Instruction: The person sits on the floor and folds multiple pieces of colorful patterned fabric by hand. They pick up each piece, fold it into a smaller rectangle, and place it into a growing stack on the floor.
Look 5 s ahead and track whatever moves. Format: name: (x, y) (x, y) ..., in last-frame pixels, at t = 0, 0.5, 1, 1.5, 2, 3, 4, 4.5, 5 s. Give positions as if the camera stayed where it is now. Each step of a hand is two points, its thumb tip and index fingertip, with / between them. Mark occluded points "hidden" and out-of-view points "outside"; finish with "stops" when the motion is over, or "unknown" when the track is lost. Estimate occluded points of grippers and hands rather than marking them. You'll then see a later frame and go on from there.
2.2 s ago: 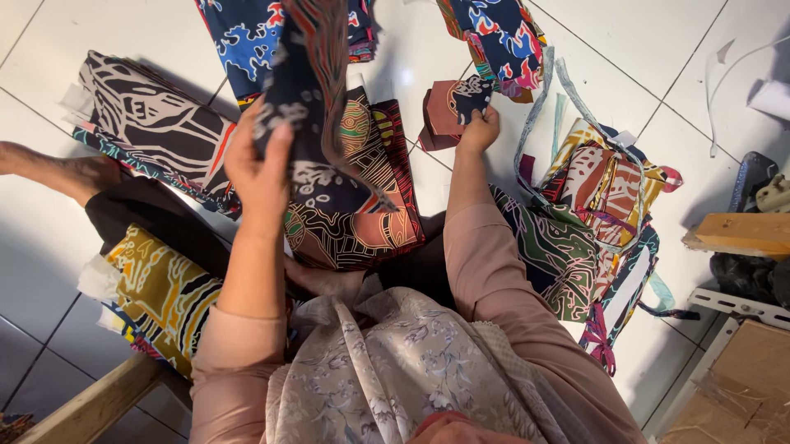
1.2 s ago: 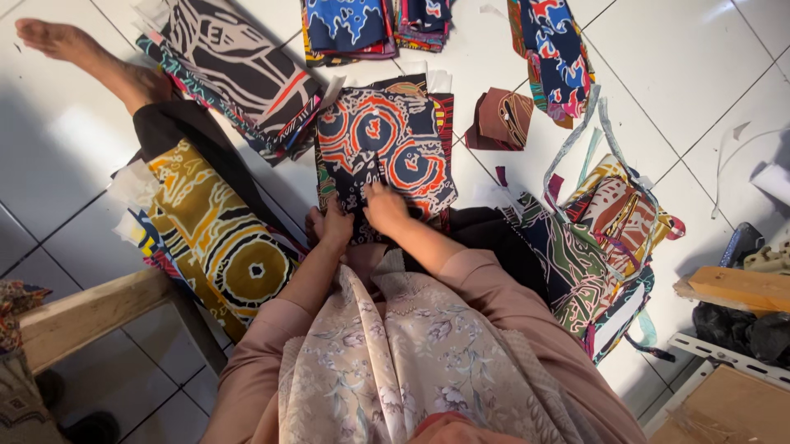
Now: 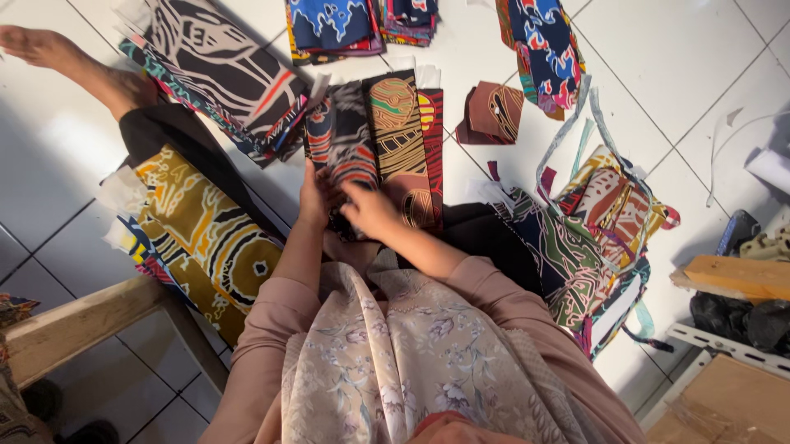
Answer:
navy fabric with orange circles: (343, 154) (346, 159) (256, 203) (183, 265) (203, 247) stops
black fabric with gold line pattern: (397, 136) (397, 136) (397, 136) (397, 136) (374, 155) (418, 104) (390, 171) stops
small brown patterned fabric piece: (495, 113) (495, 113) (495, 113) (495, 113) (495, 113) (506, 110) (519, 106) (453, 102) (448, 105)
left hand: (317, 165)/(334, 169) (339, 190)/(327, 182) (222, 215)/(149, 181) (155, 273)/(84, 252) (352, 206)/(334, 176) (389, 131)/(367, 74) (342, 194)/(332, 184) (343, 195)/(333, 188) (344, 192)/(337, 191)
right hand: (347, 209)/(348, 188) (362, 193)/(364, 173) (283, 233)/(265, 187) (247, 286)/(243, 255) (407, 168)/(429, 157) (515, 131)/(531, 129) (526, 99)/(536, 98) (472, 110)/(472, 108) (453, 123)/(455, 120)

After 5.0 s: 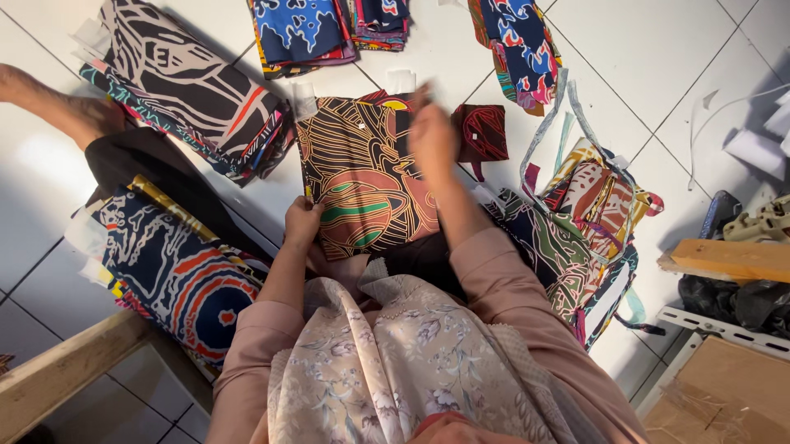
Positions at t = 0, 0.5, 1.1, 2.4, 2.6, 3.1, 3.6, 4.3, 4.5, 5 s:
black fabric with gold line pattern: (364, 176) (350, 174) (358, 170) (388, 159) (384, 169) (317, 233) (195, 283) (189, 276) stops
small brown patterned fabric piece: (417, 109) (342, 178) (337, 175) hidden hidden hidden hidden hidden hidden hidden
small red and black fabric piece: (481, 133) (481, 133) (481, 133) (481, 133) (481, 133) (481, 133) (481, 133) (474, 128) (453, 115) (361, 166)
left hand: (321, 203)/(314, 202) (321, 203)/(310, 197) (322, 204)/(310, 196) (386, 178)/(381, 175) (374, 167)/(375, 160) (235, 244)/(235, 214) (155, 298)/(122, 276) (392, 236)/(377, 200) (390, 210)/(375, 189) (314, 162)/(335, 156)
right hand: (423, 127)/(424, 124) (356, 183)/(361, 180) (343, 186)/(351, 178) (409, 168)/(427, 160) (414, 131)/(407, 144) (304, 226)/(303, 210) (296, 233)/(290, 209) (482, 135)/(499, 134) (464, 115)/(474, 110) (376, 209)/(366, 204)

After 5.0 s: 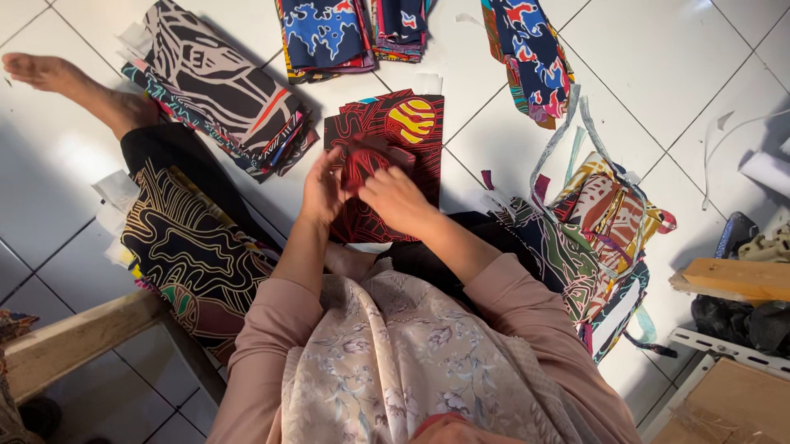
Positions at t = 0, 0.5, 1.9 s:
small red and black fabric piece: (368, 163) (388, 179) (381, 176)
left hand: (323, 156)/(344, 152) (362, 183)/(359, 156) (357, 207)/(359, 200)
right hand: (380, 202)/(370, 197) (404, 170)/(396, 163) (371, 168)/(367, 163)

